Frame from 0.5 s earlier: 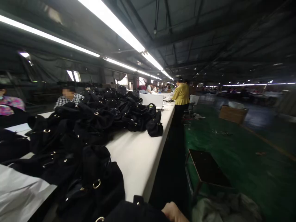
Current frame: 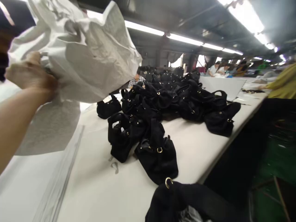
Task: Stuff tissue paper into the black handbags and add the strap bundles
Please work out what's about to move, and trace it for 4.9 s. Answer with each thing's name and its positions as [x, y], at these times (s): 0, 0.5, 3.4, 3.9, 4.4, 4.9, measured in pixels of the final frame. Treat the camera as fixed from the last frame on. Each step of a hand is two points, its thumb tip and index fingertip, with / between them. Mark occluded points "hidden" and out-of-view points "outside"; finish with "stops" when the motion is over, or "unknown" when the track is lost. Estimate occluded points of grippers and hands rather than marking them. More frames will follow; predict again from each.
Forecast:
black handbag with gold rings: outside outside [106, 213] [109, 221] outside outside

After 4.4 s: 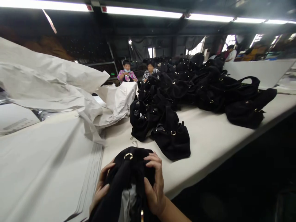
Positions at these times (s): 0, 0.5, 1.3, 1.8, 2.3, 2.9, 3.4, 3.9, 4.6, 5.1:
black handbag with gold rings: [127, 188] [126, 194] [137, 190] [132, 189] [135, 186] [140, 179] [117, 160] [133, 172] [135, 181] [132, 178]
left hand: [111, 181]/[111, 166] [107, 178]/[115, 175] [108, 172]/[110, 166] [106, 179]/[112, 183] [127, 173]/[123, 175] [127, 180]/[120, 176] [118, 179]/[115, 170] [126, 167]/[116, 166] [126, 166]/[116, 167] [122, 169]/[115, 171]
right hand: [147, 177]/[147, 165] [145, 164]/[142, 176] [145, 131]/[145, 148] [146, 151]/[147, 155] [133, 169]/[138, 168] [139, 165]/[146, 157] unknown

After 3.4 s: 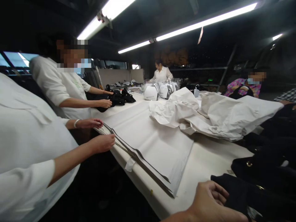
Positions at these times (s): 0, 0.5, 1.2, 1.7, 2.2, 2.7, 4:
black handbag with gold rings: [250, 200] outside outside outside outside outside outside
left hand: outside/[227, 199] outside/[233, 199] outside/[234, 201] [243, 213]/[234, 205] [246, 217]/outside outside/[244, 214] [245, 219]/[237, 207]

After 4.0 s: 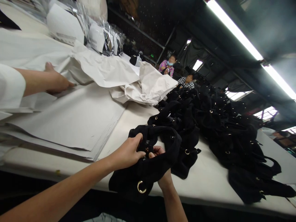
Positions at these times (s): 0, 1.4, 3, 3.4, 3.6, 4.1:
black handbag with gold rings: [144, 162] [147, 162] [150, 163] [137, 155] [147, 149] [140, 147]
right hand: [151, 152]/[151, 150] [151, 151]/[153, 151] [164, 156]/[170, 141] [158, 162]/[157, 162] [155, 179]/[155, 169] [170, 158]/[171, 142]

